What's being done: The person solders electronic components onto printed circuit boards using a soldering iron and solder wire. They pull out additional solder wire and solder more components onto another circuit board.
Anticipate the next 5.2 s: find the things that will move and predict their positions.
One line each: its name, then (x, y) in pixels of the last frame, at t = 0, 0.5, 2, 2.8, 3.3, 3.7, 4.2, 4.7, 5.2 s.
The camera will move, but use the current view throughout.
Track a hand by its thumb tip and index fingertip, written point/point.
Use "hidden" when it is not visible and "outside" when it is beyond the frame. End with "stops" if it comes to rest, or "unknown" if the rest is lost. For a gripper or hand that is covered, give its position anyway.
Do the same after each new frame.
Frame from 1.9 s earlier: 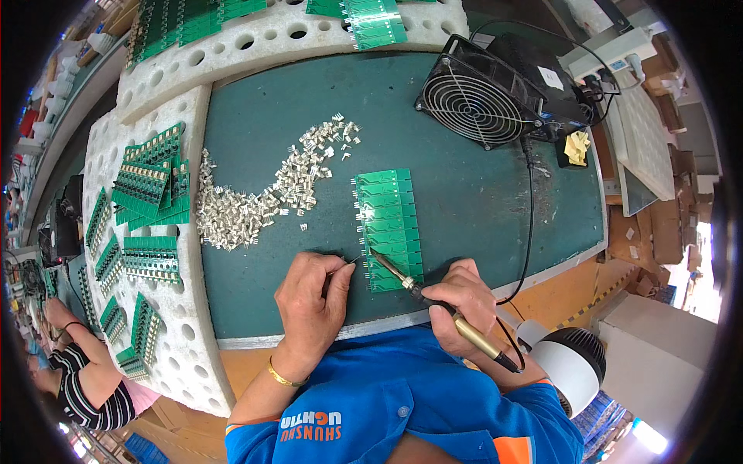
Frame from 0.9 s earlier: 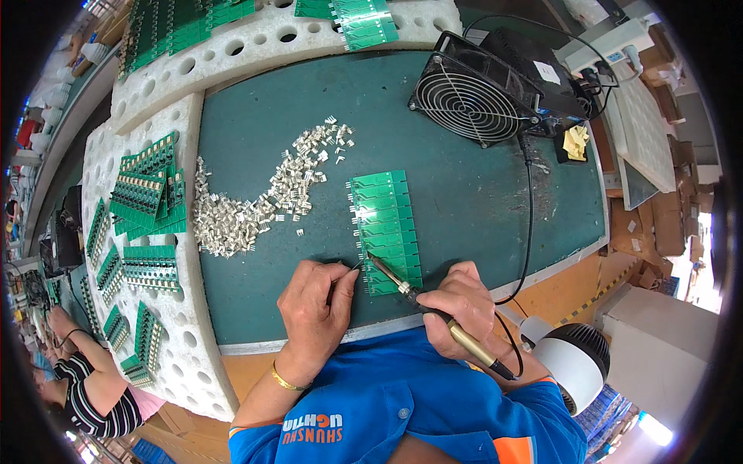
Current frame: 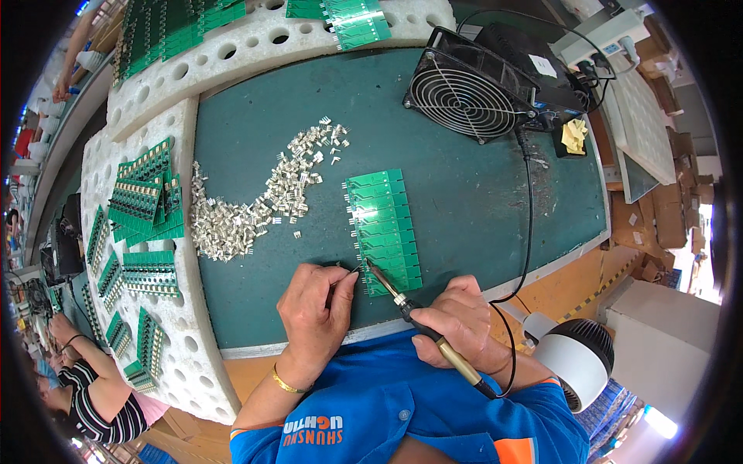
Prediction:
soldering iron: (431, 332) (430, 332) (441, 321) (446, 330) (443, 327) (443, 327) (442, 327) stops
thin solder wire: (353, 270) hidden (337, 278) (348, 285) (350, 282) (353, 279) stops
right hand: (407, 335)/(415, 311) (408, 335)/(415, 312) (419, 322)/(423, 304) (425, 332)/(428, 314) stops

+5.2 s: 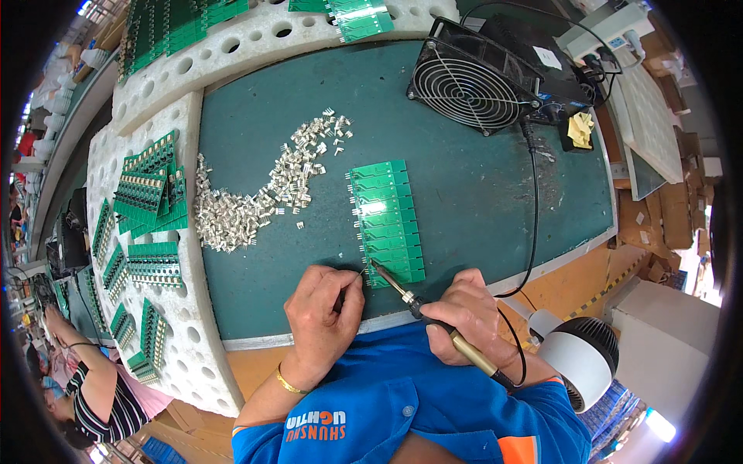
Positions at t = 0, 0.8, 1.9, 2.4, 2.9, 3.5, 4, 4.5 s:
thin solder wire: (360, 274) (362, 273) (344, 278) (356, 281) (361, 279) (366, 277) stops
left hand: (354, 280)/(354, 278) (357, 281)/(357, 277) (342, 281)/(338, 283) (353, 283)/(351, 282) (355, 286)/(354, 283) stops

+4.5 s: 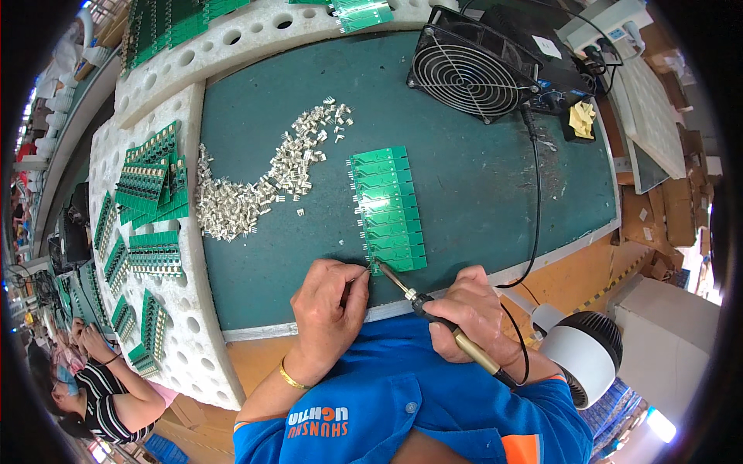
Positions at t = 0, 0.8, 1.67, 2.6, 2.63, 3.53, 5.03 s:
soldering iron: (448, 324) (444, 330) (449, 328) (451, 328) (450, 328) (449, 330) (441, 341)
thin solder wire: (368, 269) (369, 268) (346, 272) (363, 279) (364, 279) (367, 277) (370, 278)
left hand: (362, 275)/(361, 273) (362, 275)/(361, 271) (346, 276)/(338, 276) (358, 282)/(355, 281) (359, 283)/(356, 282) (360, 281)/(357, 280) (363, 282)/(361, 280)
right hand: (427, 321)/(427, 307) (424, 327)/(425, 311) (430, 324)/(431, 310) (432, 324)/(430, 313) (432, 324)/(430, 313) (430, 326)/(429, 314) (424, 337)/(425, 324)

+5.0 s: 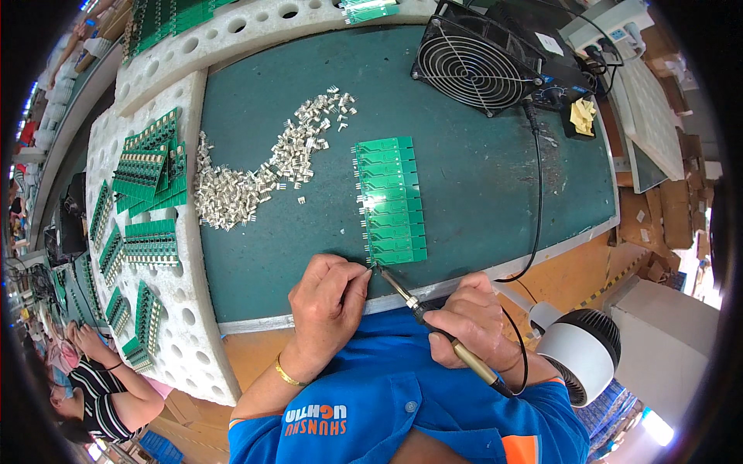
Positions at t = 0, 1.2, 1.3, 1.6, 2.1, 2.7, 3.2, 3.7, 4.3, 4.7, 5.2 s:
soldering iron: (443, 333) (446, 329) (446, 330) (448, 330) (450, 323) (444, 329) (452, 314) (427, 255) (434, 246) (426, 243) (439, 209)
thin solder wire: (370, 269) (370, 268) (370, 268) (365, 268) (354, 287) (357, 290) (355, 291) (353, 291) hidden hidden hidden
green circuit board panel: (391, 200) (391, 200) (391, 200) (391, 200) (391, 200) (391, 200) (391, 200) (391, 200) (391, 197) (388, 190) (328, 161)
left hand: (364, 273)/(362, 271) (363, 273)/(360, 271) (363, 272)/(360, 271) (360, 271)/(357, 272) (363, 273)/(353, 263) (365, 273)/(357, 254) (365, 273)/(357, 253) (357, 266)/(353, 251) (357, 248)/(372, 235) (394, 253)/(385, 217) (327, 239)/(314, 205)
right hand: (425, 329)/(427, 316) (427, 327)/(428, 313) (427, 326)/(428, 314) (431, 325)/(431, 314) (430, 319)/(431, 306) (428, 322)/(428, 311) (434, 322)/(437, 306) (425, 278)/(413, 266) (425, 272)/(410, 262) (417, 264)/(403, 254) (401, 236)/(396, 237)

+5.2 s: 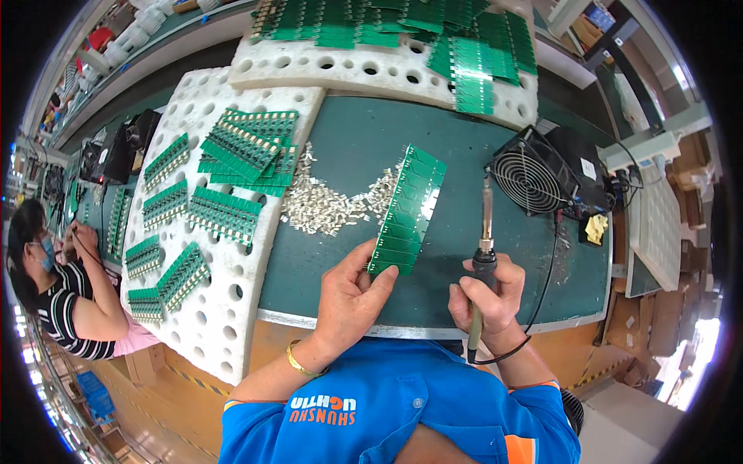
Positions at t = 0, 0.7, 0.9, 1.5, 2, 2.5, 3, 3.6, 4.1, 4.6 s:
soldering iron: (483, 271) (480, 250) (478, 247) (473, 247) (468, 247) (465, 247) (465, 248) (475, 259) stops
green circuit board panel: (407, 211) (393, 203) (394, 206) (395, 209) (392, 210) (392, 211) (392, 214) (395, 222) (397, 225) (399, 227)
left hand: (392, 270)/(388, 241) (374, 257)/(367, 227) (375, 258)/(369, 230) (375, 258)/(369, 233) (373, 258)/(367, 234) (372, 258)/(368, 234) (371, 258)/(366, 235) (372, 267)/(368, 242) (373, 273)/(370, 245) (374, 275)/(372, 247)
right hand: (447, 284)/(454, 282) (448, 260)/(456, 254) (444, 260)/(454, 252) (443, 260)/(451, 255) (439, 261)/(449, 256) (438, 261)/(447, 256) (437, 263)/(447, 258) (465, 287)/(462, 258) (469, 288)/(468, 259) (466, 283)/(469, 254)

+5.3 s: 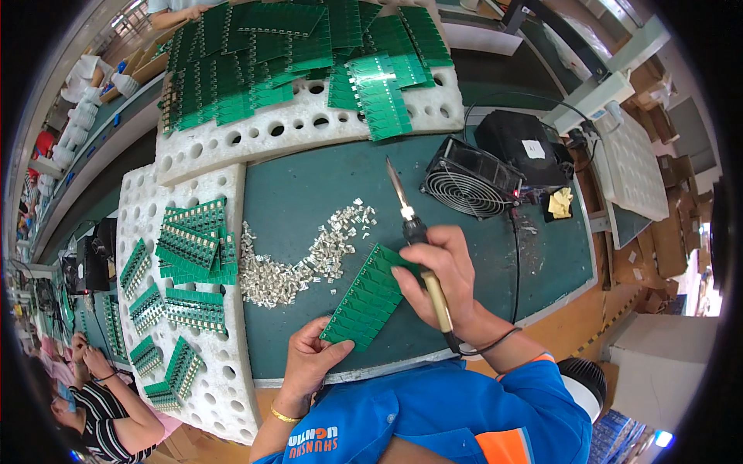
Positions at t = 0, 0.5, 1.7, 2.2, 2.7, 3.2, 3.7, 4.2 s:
soldering iron: (423, 255) (403, 255) (401, 254) (402, 254) (405, 254) (408, 255) (410, 252) (419, 261)
green circuit board panel: (371, 298) (369, 307) (370, 307) (372, 307) (371, 306) (372, 307) (373, 306) (346, 294)
right hand: (399, 267)/(405, 250) (383, 270)/(380, 245) (386, 270)/(380, 248) (388, 268)/(381, 246) (394, 262)/(384, 243) (391, 261)/(388, 245) (393, 259)/(389, 242) (398, 264)/(401, 249)

